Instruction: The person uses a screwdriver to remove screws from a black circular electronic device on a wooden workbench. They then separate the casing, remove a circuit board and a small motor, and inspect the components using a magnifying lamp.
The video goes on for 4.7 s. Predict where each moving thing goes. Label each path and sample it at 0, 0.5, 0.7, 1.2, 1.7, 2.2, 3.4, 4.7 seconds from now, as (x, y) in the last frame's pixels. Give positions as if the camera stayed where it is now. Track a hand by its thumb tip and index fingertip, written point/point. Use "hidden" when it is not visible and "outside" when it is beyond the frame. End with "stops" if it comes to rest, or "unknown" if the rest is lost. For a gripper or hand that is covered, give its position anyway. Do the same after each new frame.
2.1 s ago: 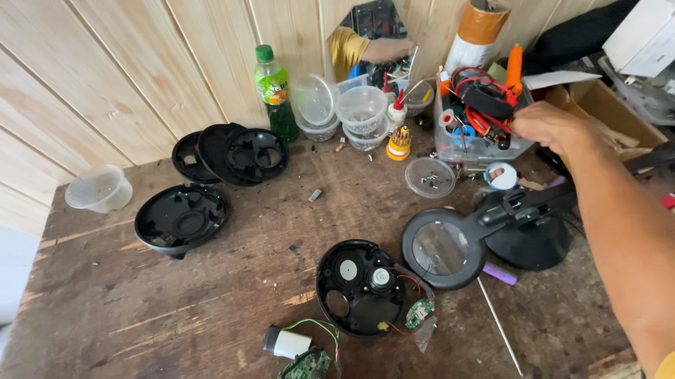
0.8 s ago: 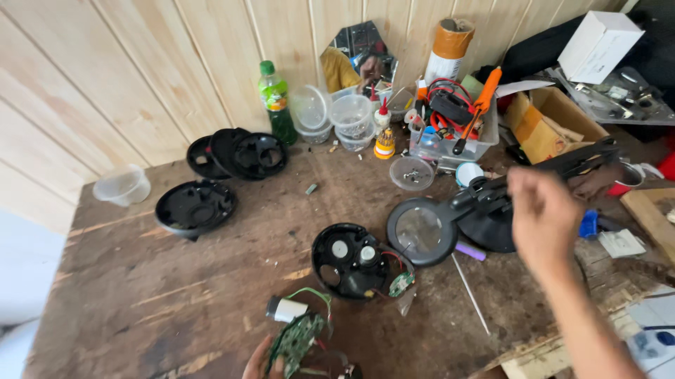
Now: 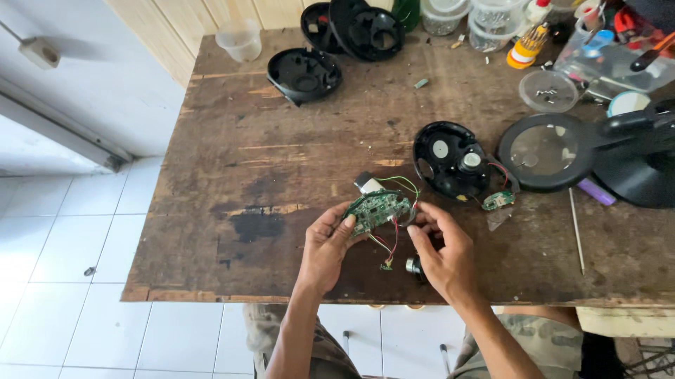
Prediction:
green circuit board with wired parts: (377, 211) (383, 211) (384, 212) (385, 212) (387, 213) (389, 213) (382, 213) (364, 203)
left hand: (353, 217)/(355, 204) (359, 220)/(354, 199) (360, 225)/(346, 197) (357, 219)/(352, 203) (365, 224)/(355, 200) (367, 224)/(360, 204) (368, 222)/(350, 195) (348, 218)/(335, 211)
right hand: (411, 227)/(420, 204) (401, 222)/(406, 203) (417, 210)/(421, 209) (419, 210)/(422, 220) (418, 216)/(422, 206) (429, 203)/(452, 208) (395, 212)/(408, 216) (389, 233)/(402, 205)

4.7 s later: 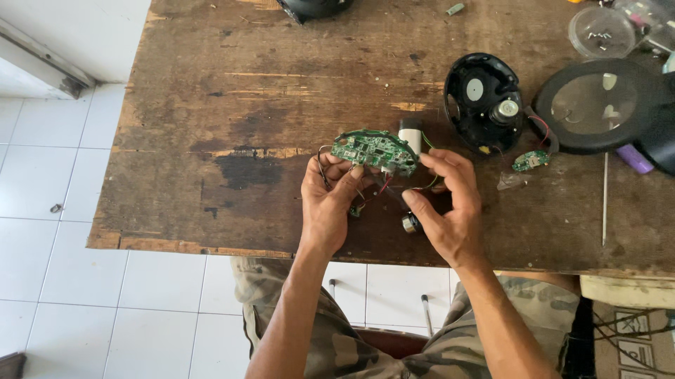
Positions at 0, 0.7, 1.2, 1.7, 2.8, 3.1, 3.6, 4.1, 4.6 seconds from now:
green circuit board with wired parts: (374, 153) (375, 157) (375, 156) (379, 157) (378, 157) (380, 156) (384, 152) (404, 153) (426, 132)
left hand: (355, 169)/(340, 159) (377, 176)/(359, 161) (404, 177)/(384, 160) (410, 173)/(387, 168) (388, 171)/(379, 159) (391, 170)/(382, 157) (394, 163)/(394, 160) (411, 164)/(410, 164) (433, 144)/(430, 144)
right hand: (405, 190)/(423, 158) (407, 187)/(412, 188) (407, 187)/(413, 189) (413, 183)/(419, 176) (415, 181)/(421, 172) (416, 181)/(422, 172) (510, 173)/(519, 161) (587, 130)/(598, 128) (590, 139)/(599, 126)

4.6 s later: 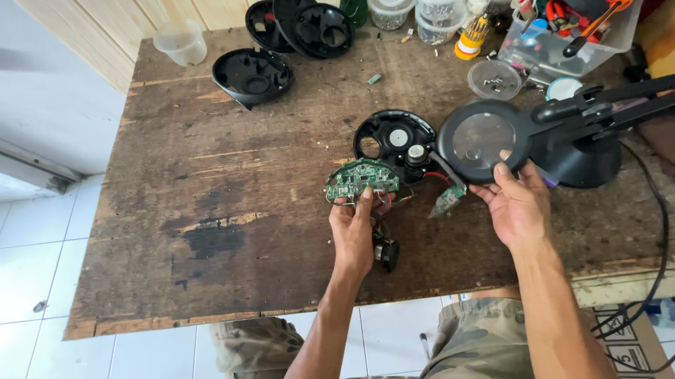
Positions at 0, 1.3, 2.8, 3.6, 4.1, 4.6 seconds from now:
green circuit board with wired parts: (362, 181) (357, 168) (359, 170) (327, 184) (313, 186) (309, 193)
black magnifying lamp: (484, 141) (409, 191) (402, 179) (417, 159) (382, 160) (382, 160)
round black casing with motor: (395, 145) (383, 129) stops
left hand: (369, 190)/(368, 190) (385, 183)/(378, 177) (379, 181)/(375, 179) (336, 191)/(333, 193) (324, 197)/(326, 192) (319, 203)/(319, 198)
right hand: (498, 165)/(504, 153) (487, 212)/(451, 206) (425, 213)/(421, 201) (436, 190)/(432, 184) unknown

